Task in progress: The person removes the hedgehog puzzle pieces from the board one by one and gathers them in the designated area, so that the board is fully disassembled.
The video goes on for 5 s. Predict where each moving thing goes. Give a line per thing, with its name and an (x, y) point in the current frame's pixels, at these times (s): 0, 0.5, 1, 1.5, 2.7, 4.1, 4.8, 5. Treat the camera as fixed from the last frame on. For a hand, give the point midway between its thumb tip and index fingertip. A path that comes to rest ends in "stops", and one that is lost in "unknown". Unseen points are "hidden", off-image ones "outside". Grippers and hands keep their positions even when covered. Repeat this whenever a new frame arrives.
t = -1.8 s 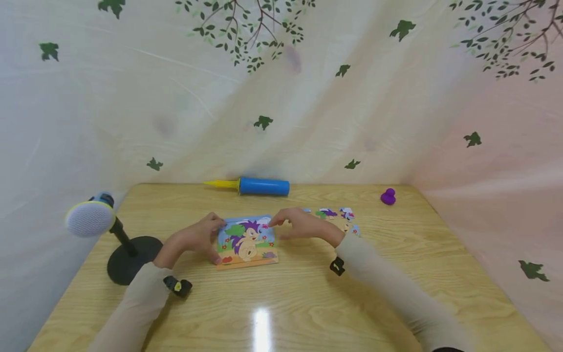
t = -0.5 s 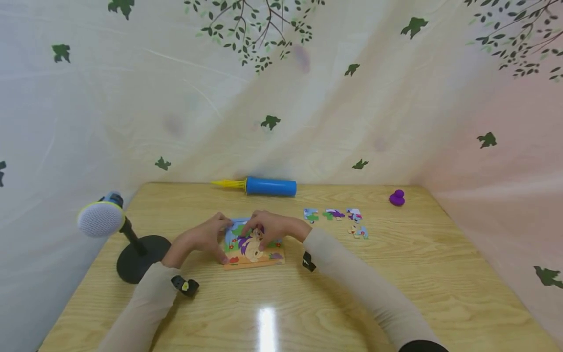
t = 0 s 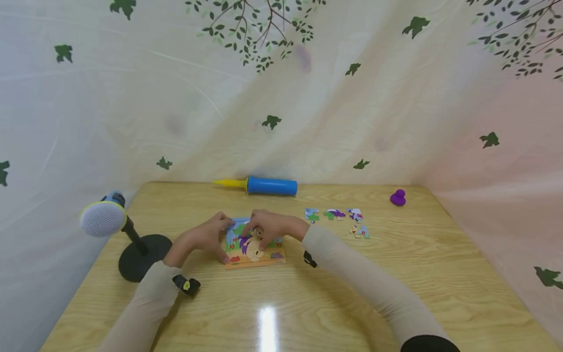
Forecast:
puzzle piece with hedgehog face and chest: (254, 240) (254, 240) (254, 238) (289, 225) (330, 227) (336, 228) stops
right hand: (251, 244) (250, 243) (252, 240) (285, 225) (333, 229) (336, 230) stops

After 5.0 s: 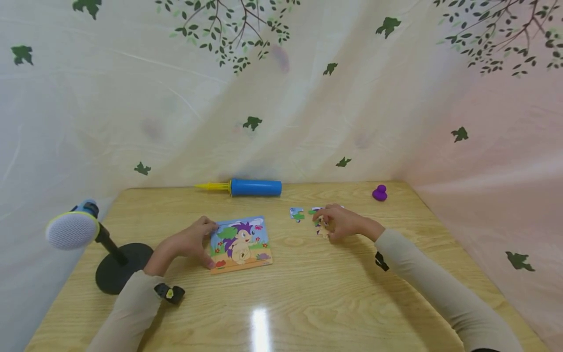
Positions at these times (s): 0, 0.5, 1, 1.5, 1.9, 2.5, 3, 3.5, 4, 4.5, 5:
puzzle piece with purple spines and flowers: (222, 244) (222, 244) (222, 244) (222, 244) (222, 244) (223, 244) (224, 244) (227, 241) (270, 230) (299, 229) (301, 230)
right hand: (324, 229) (301, 225) (231, 245) (225, 249) (224, 249) (223, 248) (223, 248) (231, 243) (268, 232) (298, 231) (300, 233)

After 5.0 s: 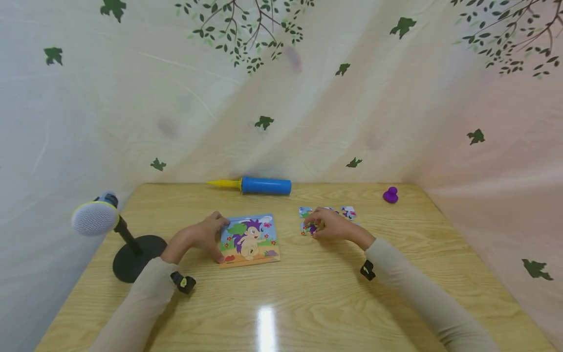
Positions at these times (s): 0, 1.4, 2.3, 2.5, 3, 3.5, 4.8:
corner puzzle piece with grass and gray stone: (269, 251) (269, 251) (265, 249) (265, 249) (265, 249) (284, 242) (359, 248)
right hand: (309, 231) (261, 251) (261, 253) (261, 253) (261, 253) (283, 242) (355, 248)

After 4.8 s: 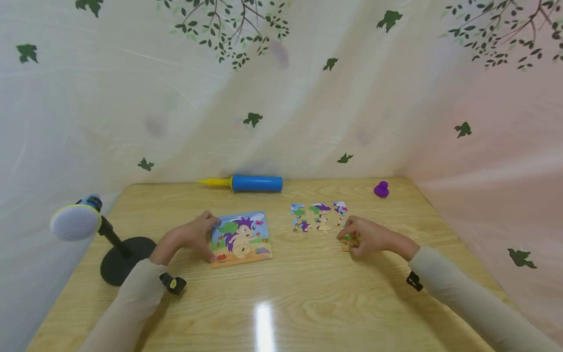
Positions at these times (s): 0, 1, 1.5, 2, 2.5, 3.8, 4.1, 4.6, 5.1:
puzzle piece with hedgehog belly and feet: (242, 251) (242, 251) (242, 251) (242, 251) (242, 251) (239, 252) (238, 253) (238, 252) (257, 243)
right hand: (346, 244) (342, 242) (280, 241) (239, 253) (236, 255) (235, 256) (236, 256) (237, 256) (256, 247)

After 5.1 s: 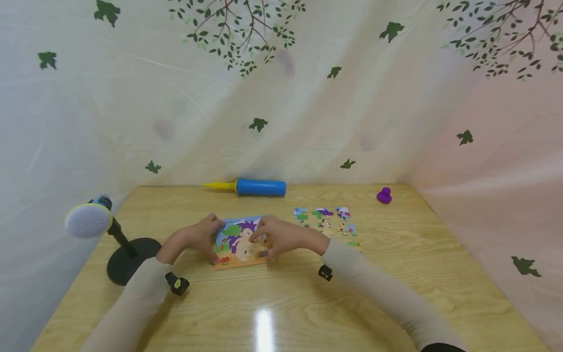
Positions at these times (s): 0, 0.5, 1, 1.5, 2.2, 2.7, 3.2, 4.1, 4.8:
puzzle piece with hedgehog belly and feet: (260, 245) (309, 240) (329, 246) (331, 249) (332, 248) hidden hidden (331, 249) (331, 249)
right hand: (260, 249) (309, 240) (328, 249) (329, 252) (329, 251) (308, 248) (258, 249) (228, 256) (225, 258)

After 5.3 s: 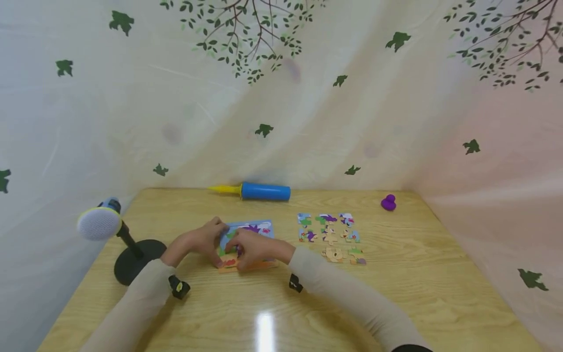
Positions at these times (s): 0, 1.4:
corner puzzle piece with red leaf: (229, 260) (309, 252)
right hand: (234, 260) (307, 252)

